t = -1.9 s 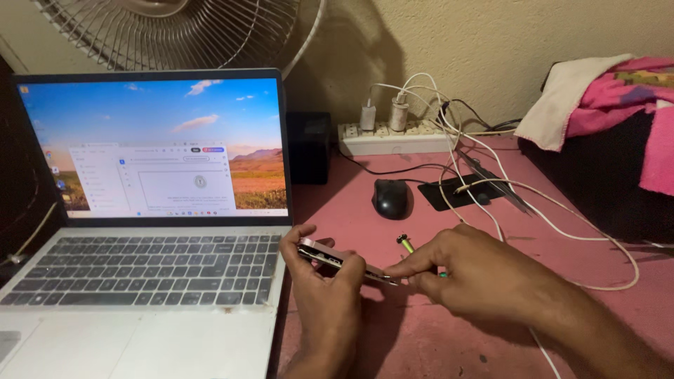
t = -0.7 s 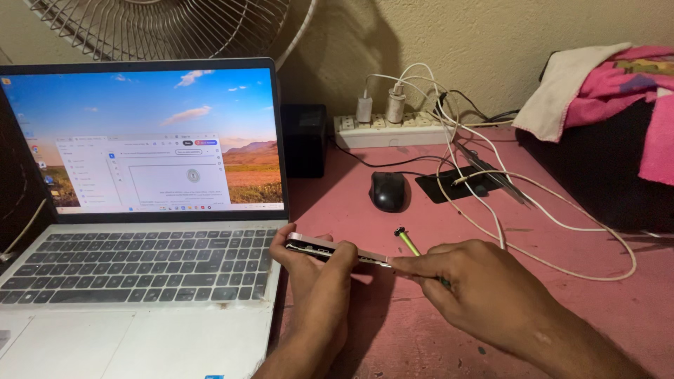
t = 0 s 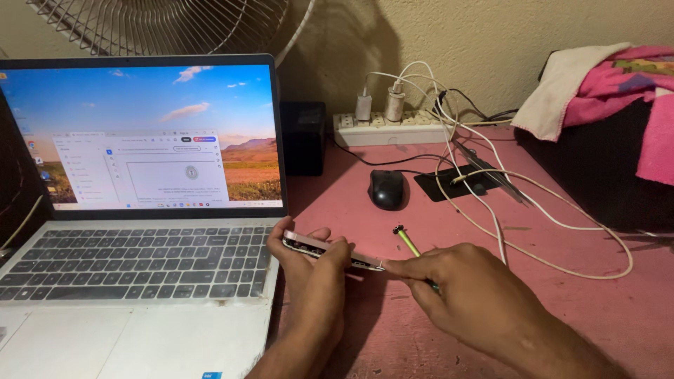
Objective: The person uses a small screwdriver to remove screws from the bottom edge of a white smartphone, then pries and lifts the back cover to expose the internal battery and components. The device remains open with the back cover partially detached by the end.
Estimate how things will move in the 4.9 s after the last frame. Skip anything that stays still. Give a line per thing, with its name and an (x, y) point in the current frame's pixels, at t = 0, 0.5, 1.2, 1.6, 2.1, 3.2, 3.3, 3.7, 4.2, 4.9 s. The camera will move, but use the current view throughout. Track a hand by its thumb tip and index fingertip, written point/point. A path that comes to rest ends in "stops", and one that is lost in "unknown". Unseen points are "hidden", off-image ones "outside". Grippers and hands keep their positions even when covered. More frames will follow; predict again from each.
white and rose-gold smartphone: (331, 251) (334, 248) (404, 270) (417, 266) (419, 273) (413, 279) (415, 281) (416, 266) (398, 251) (402, 258)
dark green-handled screwdriver: (430, 282) (428, 268) (436, 250) (449, 252) (462, 249) (453, 254) (454, 256) (461, 266) (463, 268) (449, 262)
left hand: (341, 238)/(289, 216) (340, 250)/(297, 209) (405, 306)/(400, 213) (424, 306)/(393, 219) (430, 317)/(404, 236) (413, 316)/(403, 229) (420, 320)/(400, 232) (430, 302)/(381, 240) (408, 283)/(367, 219) (404, 290)/(378, 226)
right hand: (422, 284)/(394, 271) (411, 273)/(405, 268) (416, 295)/(399, 221) (437, 300)/(406, 232) (439, 316)/(412, 238) (433, 322)/(418, 246) (441, 322)/(414, 245) (447, 293)/(406, 243) (428, 275)/(409, 234) (424, 292)/(401, 212)

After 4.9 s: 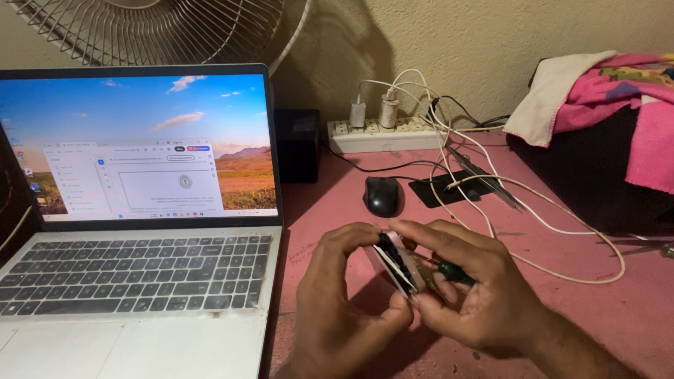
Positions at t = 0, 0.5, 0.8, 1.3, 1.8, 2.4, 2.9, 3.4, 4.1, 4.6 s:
white and rose-gold smartphone: (398, 265) (406, 272) (406, 274) (407, 273) (407, 273) (405, 280) (404, 281) (398, 268) (369, 254) (393, 274)
dark green-handled screwdriver: (444, 268) (452, 271) (455, 272) (456, 268) (454, 270) (451, 272) (443, 281) (441, 291) (442, 290) (439, 274)
left hand: (401, 298)/(373, 234) (407, 302)/(385, 244) (406, 302)/(385, 244) (417, 302)/(383, 242) (415, 304)/(380, 244) (415, 309)/(382, 242) (413, 311)/(381, 248) (414, 300)/(366, 252) (368, 260)/(334, 199) (394, 288)/(364, 210)
right hand: (420, 299)/(396, 219) (437, 304)/(399, 237) (439, 306)/(398, 238) (442, 295)/(400, 239) (442, 301)/(398, 234) (439, 312)/(395, 244) (442, 315)/(387, 249) (418, 308)/(396, 240) (424, 307)/(389, 251) (408, 304)/(378, 230)

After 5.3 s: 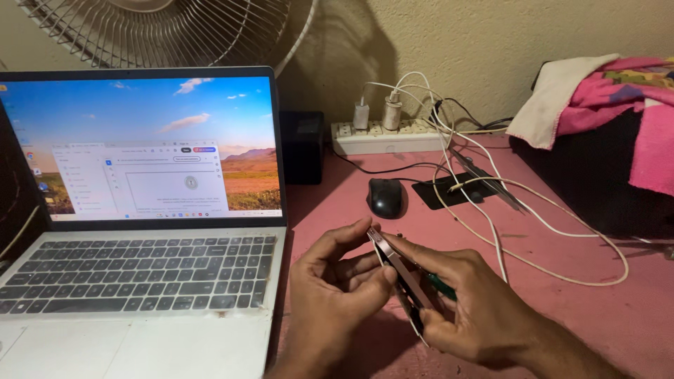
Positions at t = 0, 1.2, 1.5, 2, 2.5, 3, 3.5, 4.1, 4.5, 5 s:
white and rose-gold smartphone: (400, 279) (349, 255) (346, 258) (350, 259) (355, 263) (359, 272) (355, 265) (359, 265) (362, 264) (352, 261)
dark green-handled screwdriver: (437, 284) (431, 304) (434, 301) (426, 302) (432, 303) (442, 283) (441, 298) (437, 300) (434, 301) (432, 302)
left hand: (391, 270)/(371, 220) (376, 263)/(327, 203) (369, 262)/(308, 190) (382, 264)/(314, 195) (379, 273)/(336, 210) (383, 282)/(340, 214) (383, 269)/(330, 208) (383, 271)/(337, 210) (385, 269)/(343, 215) (379, 265)/(328, 210)
right hand: (424, 318)/(383, 234) (406, 296)/(378, 246) (410, 299)/(375, 254) (401, 298)/(374, 253) (401, 288)/(381, 256) (416, 278)/(393, 245) (410, 286)/(386, 251) (423, 300)/(386, 259) (417, 294)/(382, 250) (407, 294)/(384, 255)

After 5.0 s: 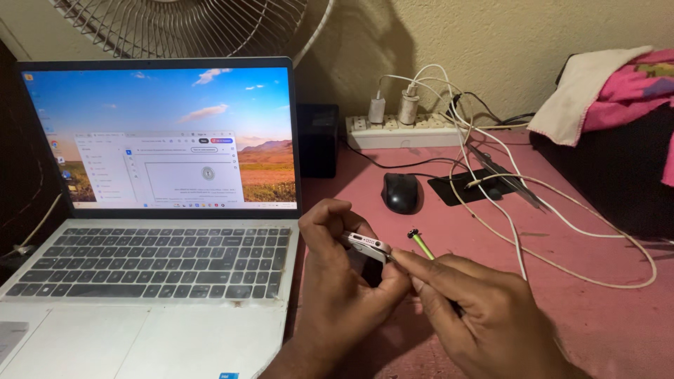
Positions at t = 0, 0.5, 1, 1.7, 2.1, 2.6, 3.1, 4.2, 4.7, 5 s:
white and rose-gold smartphone: (366, 256) (373, 260) (378, 261) (380, 263) (383, 262) (377, 258) (383, 260) (396, 264) (398, 248) (403, 253)
dark green-handled screwdriver: (447, 299) (446, 296) (448, 296) (450, 293) (451, 299) (450, 297) (453, 292) (463, 263) (451, 258) (454, 258)
left hand: (393, 261)/(343, 203) (396, 268)/(360, 209) (397, 270)/(372, 211) (398, 271)/(379, 213) (407, 269)/(376, 208) (404, 267)/(364, 207) (408, 268)/(375, 209) (418, 282)/(380, 212) (418, 281)/(382, 205) (422, 288)/(392, 229)
right hand: (421, 290)/(399, 251) (423, 286)/(405, 254) (425, 285)/(410, 254) (426, 285)/(408, 255) (429, 286)/(413, 254) (430, 287)/(411, 254) (430, 280)/(414, 254) (431, 274)/(426, 248) (425, 262)/(409, 247) (424, 273)/(416, 233)

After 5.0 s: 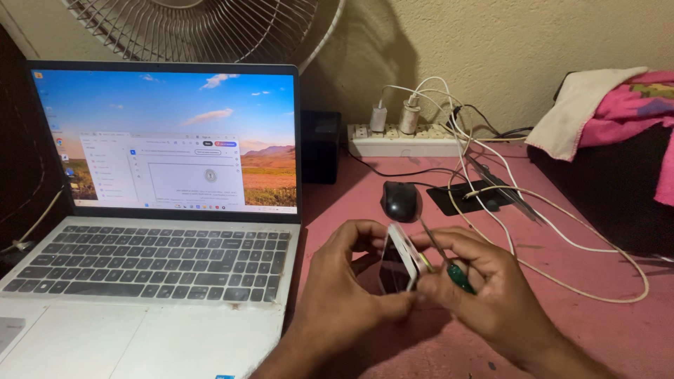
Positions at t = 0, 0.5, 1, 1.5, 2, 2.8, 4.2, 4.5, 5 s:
white and rose-gold smartphone: (400, 261) (380, 240) (368, 237) (405, 285) (402, 282) (374, 286) (336, 262) (339, 258) (344, 253)
dark green-handled screwdriver: (451, 267) (460, 263) (446, 285) (451, 282) (445, 281) (427, 292) hidden hidden (439, 302)
left hand: (419, 296)/(390, 237) (399, 275)/(411, 251) (365, 233)/(333, 202) (415, 273)/(394, 227) (407, 279)/(388, 223) (378, 261)/(359, 221) (342, 251)/(302, 238) (353, 247)/(306, 232) (354, 242)/(312, 223)
right hand: (421, 281)/(413, 242) (437, 272)/(422, 253) (409, 291)/(404, 263) (422, 295)/(410, 286) (414, 296)/(400, 290) (402, 307)/(387, 258) (425, 349)/(399, 282) (435, 317)/(401, 291) (423, 298)/(392, 273)

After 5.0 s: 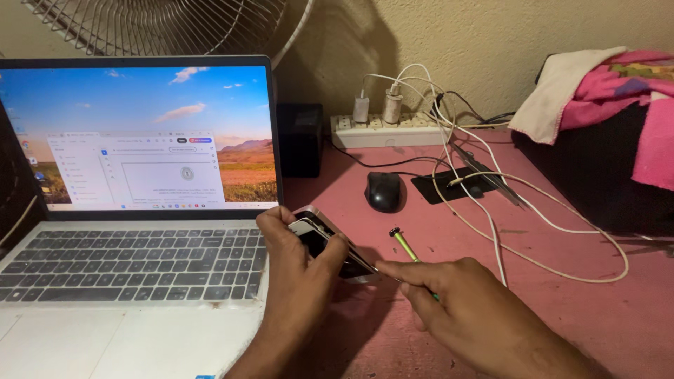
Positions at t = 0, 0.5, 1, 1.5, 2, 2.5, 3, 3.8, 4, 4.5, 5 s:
dark green-handled screwdriver: (427, 291) (422, 286) (418, 281) (408, 275) (422, 292) (423, 295) (416, 286) (409, 286) (407, 286) (402, 287) (387, 283)
left hand: (339, 235)/(296, 218) (344, 252)/(299, 223) (352, 255)/(296, 215) (359, 257)/(303, 209) (353, 260)/(301, 212) (339, 243)/(289, 223) (338, 244)/(289, 220) (342, 246)/(286, 215) (341, 250)/(285, 220) (357, 264)/(287, 212) (355, 265)/(278, 210)
right hand: (410, 288)/(379, 264) (421, 307)/(390, 281) (396, 291)/(388, 287) (397, 283)/(377, 271) (397, 294)/(374, 280) (409, 296)/(374, 275) (407, 290)/(378, 269) (401, 293)/(375, 278) (396, 290)/(375, 280) (392, 286)/(369, 275) (390, 287)/(366, 281)

